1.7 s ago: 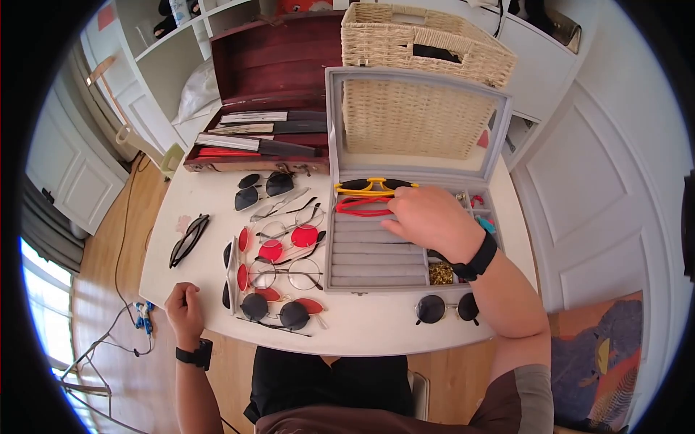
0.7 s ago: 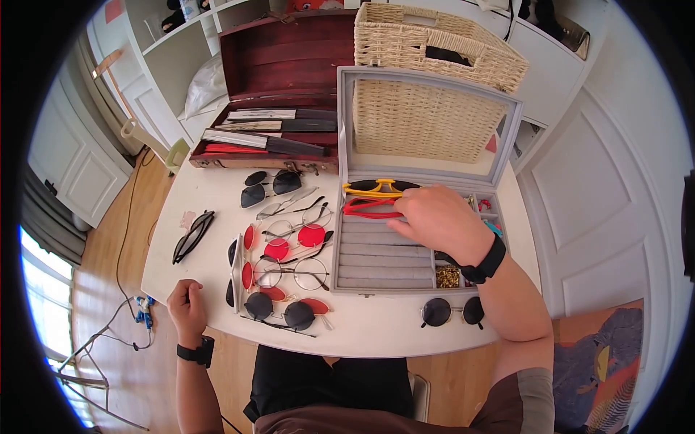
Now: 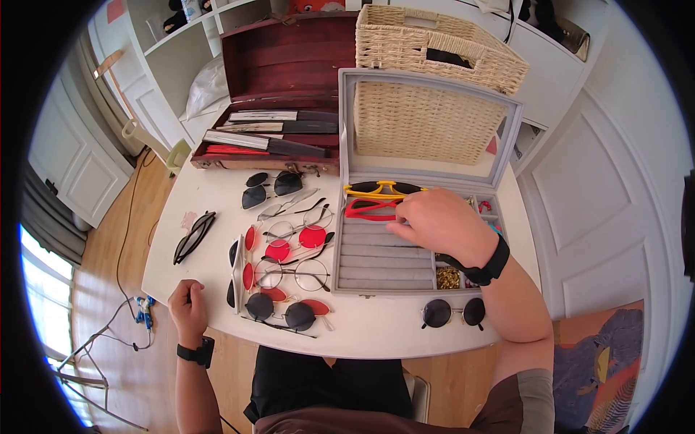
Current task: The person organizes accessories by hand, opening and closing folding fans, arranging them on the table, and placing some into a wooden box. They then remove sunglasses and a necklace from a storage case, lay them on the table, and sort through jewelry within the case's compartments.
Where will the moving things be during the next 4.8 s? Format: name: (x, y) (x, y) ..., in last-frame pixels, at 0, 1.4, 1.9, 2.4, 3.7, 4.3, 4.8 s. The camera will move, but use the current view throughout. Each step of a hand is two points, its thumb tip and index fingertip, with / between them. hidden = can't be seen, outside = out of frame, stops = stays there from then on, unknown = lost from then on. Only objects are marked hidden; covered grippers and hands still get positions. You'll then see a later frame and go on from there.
left hand: (193, 283)/(198, 289) (199, 289)/(200, 292) (199, 289)/(200, 291) (200, 289)/(201, 291) (228, 303)/(220, 279) (234, 303)/(225, 274) (234, 300)/(226, 276)
right hand: (396, 228)/(413, 224) (550, 221)/(556, 228) (539, 231)/(537, 248) (545, 214)/(543, 231) (531, 307)/(535, 297) stops

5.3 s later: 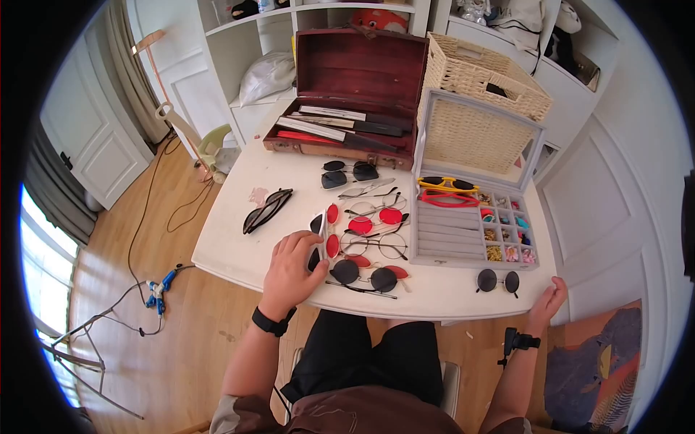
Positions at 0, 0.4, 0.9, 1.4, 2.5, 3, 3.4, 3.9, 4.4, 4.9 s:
white cat-eye sunglasses: (319, 239) (318, 239) (317, 237) (318, 236) (308, 234) (307, 233) (308, 239) (300, 240) (306, 249) (380, 285)
left hand: (324, 262)/(318, 241) (326, 262)/(318, 239) (314, 258)/(314, 240) (316, 260)/(315, 241) (302, 258)/(303, 247) (300, 257)/(302, 247) (298, 255)/(295, 252) (288, 258)/(290, 254) (291, 267)/(289, 265) (367, 302)/(369, 297)
right hand: (551, 289)/(554, 278) (551, 288)/(553, 278) (549, 289)/(552, 278) (548, 290)/(550, 280) (549, 288)/(545, 283) (548, 289)/(545, 284) (547, 290)/(544, 285) (546, 290)/(542, 286) (557, 290)/(563, 279) (402, 310)/(393, 297)

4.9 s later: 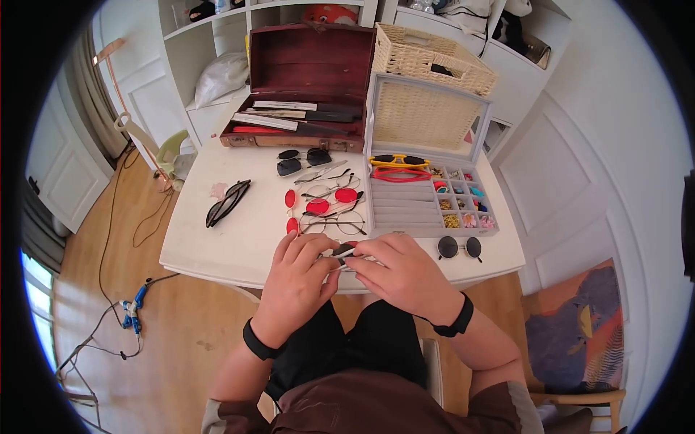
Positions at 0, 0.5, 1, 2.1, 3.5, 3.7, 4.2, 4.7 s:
white cat-eye sunglasses: (341, 254) (357, 250) (405, 184) stops
black plastic-framed sunglasses: (228, 203) (228, 203) (228, 203) (228, 203) (228, 203) (228, 200) (230, 217) (239, 216)
left hand: (331, 273)/(332, 266) (319, 267)/(320, 246) (252, 239)/(250, 228) (254, 239)/(253, 235) (248, 234)/(232, 215) (245, 234)/(232, 217) (232, 235)/(229, 221) (233, 228)/(233, 220)
right hand: (366, 277)/(355, 263) (397, 247)/(397, 241) (427, 190)/(427, 190) (418, 190)/(421, 194) (488, 236)/(488, 235) (485, 251)/(485, 250) (471, 258)/(471, 257) (458, 258)/(459, 255)

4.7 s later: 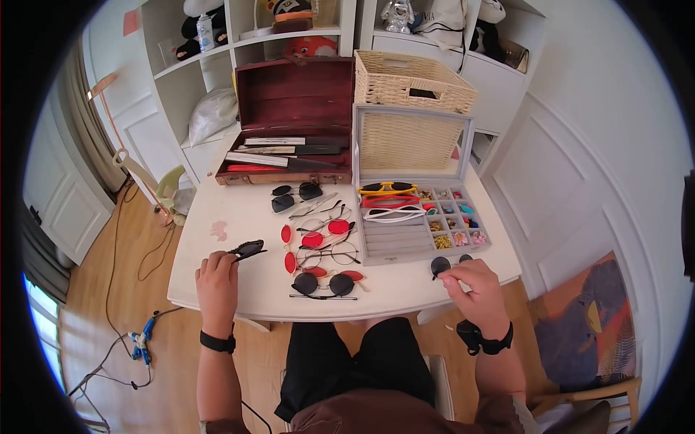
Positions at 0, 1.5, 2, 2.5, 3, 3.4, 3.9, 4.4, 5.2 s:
black plastic-framed sunglasses: (239, 253) (398, 225) stops
round dark sunglasses: (453, 265) (453, 265) (453, 265) (453, 265) (453, 265) (453, 266) (452, 267) (452, 269) (422, 268)
left hand: (235, 265)/(234, 258) (245, 274)/(242, 264) (248, 275)/(247, 266) (253, 275)/(251, 269) stops
right hand: (446, 280)/(446, 277) (421, 233)/(424, 230) (416, 233)/(421, 236) (402, 244)/(406, 241) (461, 248)/(463, 246) (461, 274)/(460, 265) (454, 271)/(454, 267) (455, 273)/(454, 268) (426, 271)/(426, 268)

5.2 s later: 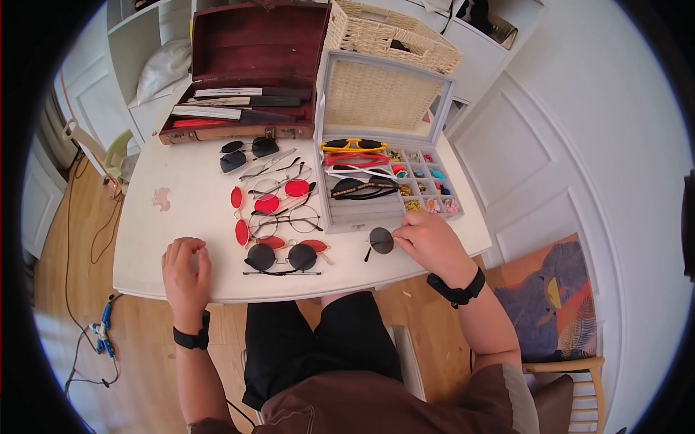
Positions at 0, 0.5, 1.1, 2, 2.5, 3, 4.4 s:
round dark sunglasses: (394, 238) (391, 249) (389, 257) (390, 258) (391, 258) (399, 251) (370, 203)
right hand: (399, 241)/(399, 238) (396, 249)/(396, 248) (394, 257)/(389, 250) (397, 261)/(394, 254) (397, 260)/(399, 258) (402, 255)/(405, 253) (378, 203)/(377, 198)

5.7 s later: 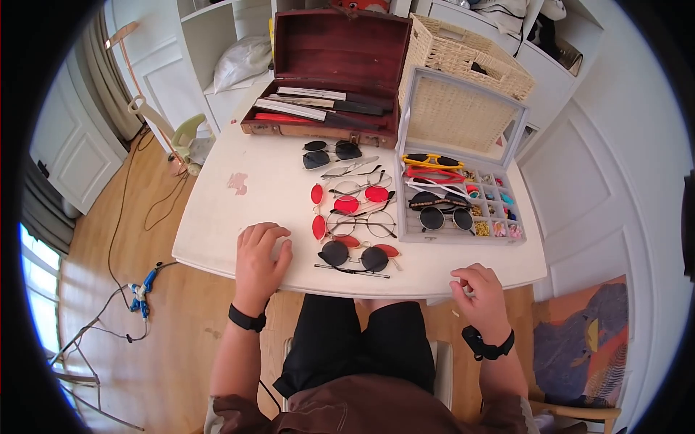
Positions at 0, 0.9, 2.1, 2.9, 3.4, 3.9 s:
round dark sunglasses: (354, 256) (355, 257) (348, 259) (498, 242) (484, 180) (455, 163)
left hand: (287, 244)/(285, 236) (343, 278)/(350, 269) (335, 276)/(337, 270) (312, 257)/(304, 226) (315, 251)/(316, 236) (314, 252)/(314, 236)
right hand: (454, 287)/(456, 277) (387, 293)/(386, 283) (355, 282)/(357, 273) (488, 237)/(495, 232) (491, 190)/(496, 192) (459, 185)/(467, 187)

